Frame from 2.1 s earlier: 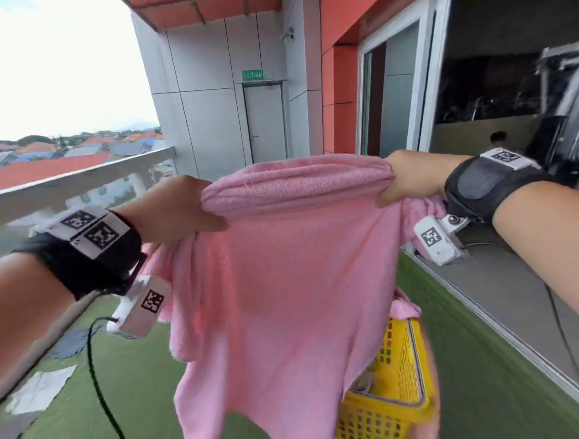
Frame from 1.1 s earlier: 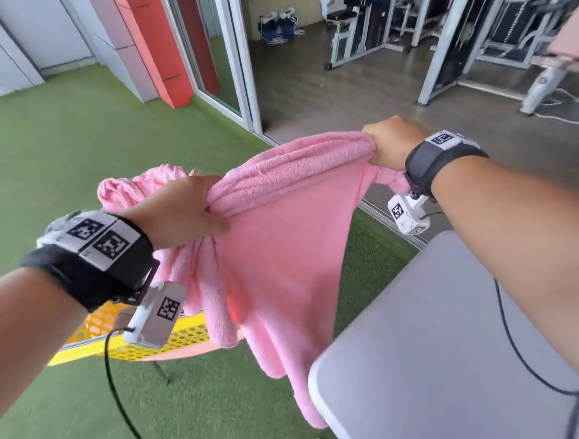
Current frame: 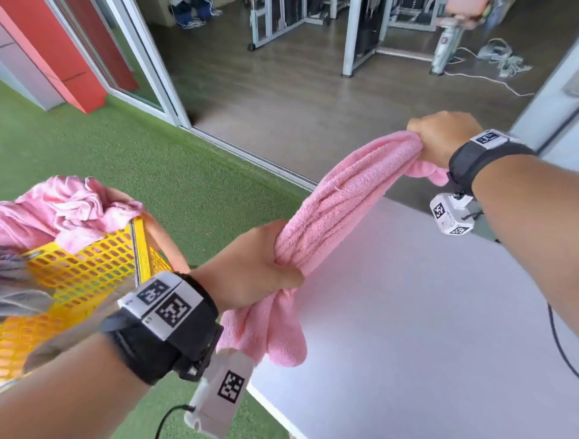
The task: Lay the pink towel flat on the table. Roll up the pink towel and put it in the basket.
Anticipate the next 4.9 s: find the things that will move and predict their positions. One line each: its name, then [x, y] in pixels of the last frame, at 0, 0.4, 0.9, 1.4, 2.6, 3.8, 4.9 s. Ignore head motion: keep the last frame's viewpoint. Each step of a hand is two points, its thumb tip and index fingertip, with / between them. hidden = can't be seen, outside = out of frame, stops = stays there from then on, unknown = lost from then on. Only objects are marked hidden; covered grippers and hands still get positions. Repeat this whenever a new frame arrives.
pink towel: [330, 213] [375, 273] [386, 308] [433, 336] [544, 403] outside outside
left hand: [302, 283]/[301, 256] outside/[410, 415] outside outside outside unknown
right hand: [417, 152]/[423, 145] [537, 259]/[538, 258] outside outside outside outside outside

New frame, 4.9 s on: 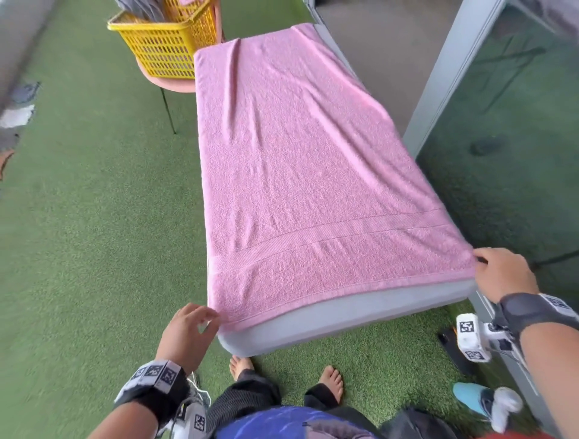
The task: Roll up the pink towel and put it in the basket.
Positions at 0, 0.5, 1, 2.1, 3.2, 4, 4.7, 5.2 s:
pink towel: [303, 172] [313, 159] [313, 159] [313, 159] [304, 122] [281, 72] [291, 124] [305, 160]
left hand: [220, 322]/[218, 321] [113, 319]/[115, 323] unknown
right hand: [482, 263]/[472, 255] [286, 250]/[282, 252] [272, 263]/[263, 250] [271, 159]/[267, 149] [356, 63]/[351, 68] [297, 57]/[299, 60] [197, 81]/[203, 85] [191, 78]/[196, 80]

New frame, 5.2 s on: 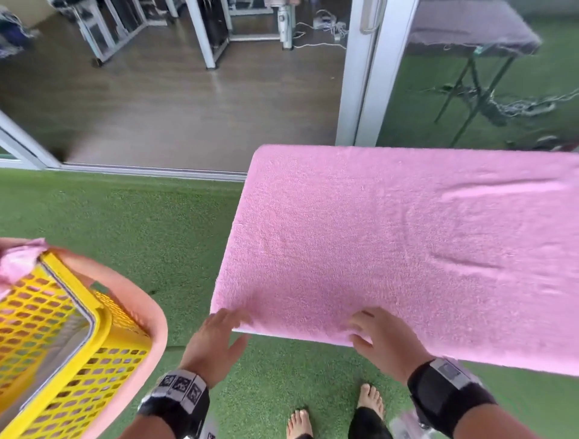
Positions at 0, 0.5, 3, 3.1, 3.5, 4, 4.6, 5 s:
pink towel: [421, 249] [421, 249] [421, 249] [421, 249] [422, 259] [434, 258] [440, 260] [432, 260]

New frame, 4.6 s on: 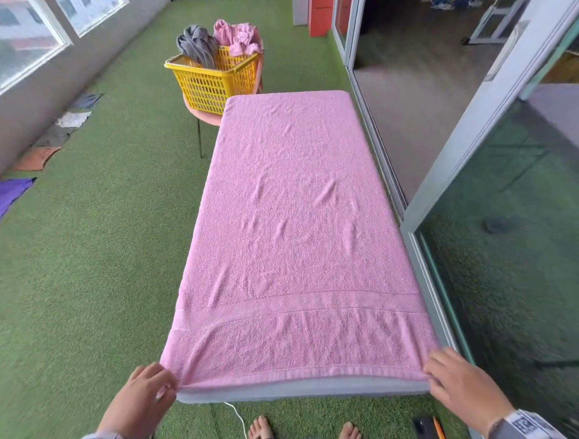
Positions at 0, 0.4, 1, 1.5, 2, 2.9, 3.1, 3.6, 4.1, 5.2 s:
left hand: [169, 408]/[175, 400] [174, 379]/[177, 386] [176, 357]/[177, 348] [183, 366]/[186, 361] [185, 356]/[183, 345] [191, 354]/[187, 356] [189, 350]/[192, 346] [191, 358]/[189, 363] [191, 371]/[199, 353] [191, 370]/[196, 350]
right hand: [441, 421]/[437, 400] [431, 356]/[427, 357] [428, 358]/[426, 350] [425, 374]/[423, 366] [413, 334]/[415, 339] [414, 342]/[419, 355] [417, 338]/[415, 343] [411, 348]/[420, 362] [421, 363]/[406, 341] [413, 356]/[406, 350]

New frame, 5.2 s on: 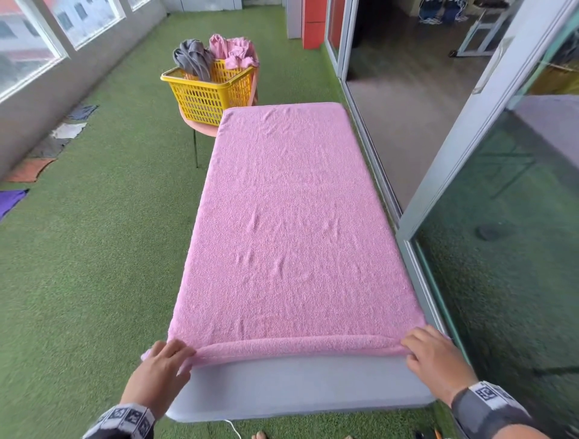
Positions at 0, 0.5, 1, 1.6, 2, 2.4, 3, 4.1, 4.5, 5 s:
pink towel: [289, 226] [290, 228] [290, 230] [290, 234] [290, 237] [290, 235] [292, 238] stops
left hand: [187, 387]/[193, 366] [193, 372]/[191, 371] [194, 369]/[194, 368] [191, 378]/[200, 360] [198, 374]/[194, 376] [193, 363]/[199, 355] [196, 369]/[190, 378] [198, 367]/[201, 362] [195, 379]/[199, 369] [197, 361]/[196, 354]
right hand: [411, 367]/[404, 361] [405, 342]/[411, 355] [405, 356]/[405, 362] [411, 357]/[393, 339] [402, 349]/[416, 364] [411, 347]/[394, 342] [398, 343]/[410, 360] [400, 341]/[400, 344] [406, 363]/[399, 359] [397, 334]/[395, 342]

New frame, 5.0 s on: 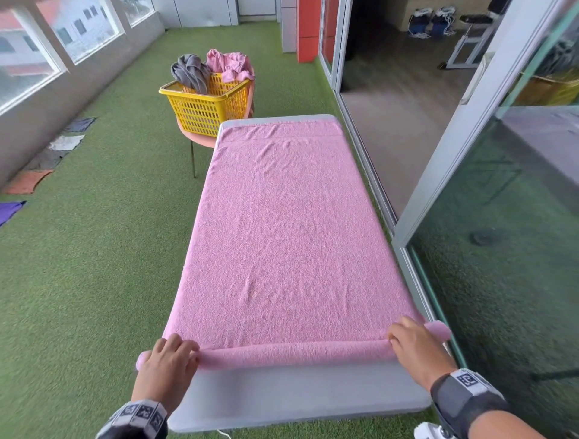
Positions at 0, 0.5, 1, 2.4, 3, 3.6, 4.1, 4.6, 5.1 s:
pink towel: [287, 248] [288, 250] [288, 251] [287, 252] [288, 256] [288, 258] stops
left hand: [193, 370]/[193, 363] [196, 376]/[196, 373] [193, 361]/[195, 364] [195, 385]/[198, 367] [193, 366]/[196, 360] [195, 381]/[194, 378] [197, 360]/[199, 360] [196, 379]/[190, 383] [197, 353]/[200, 350]
right hand: [392, 339]/[391, 347] [392, 358]/[391, 360] [394, 351]/[387, 351] [390, 358]/[384, 353] [388, 342]/[385, 348] [391, 350]/[395, 358] [389, 339]/[382, 340] [386, 345]/[386, 350] [392, 338]/[383, 338]

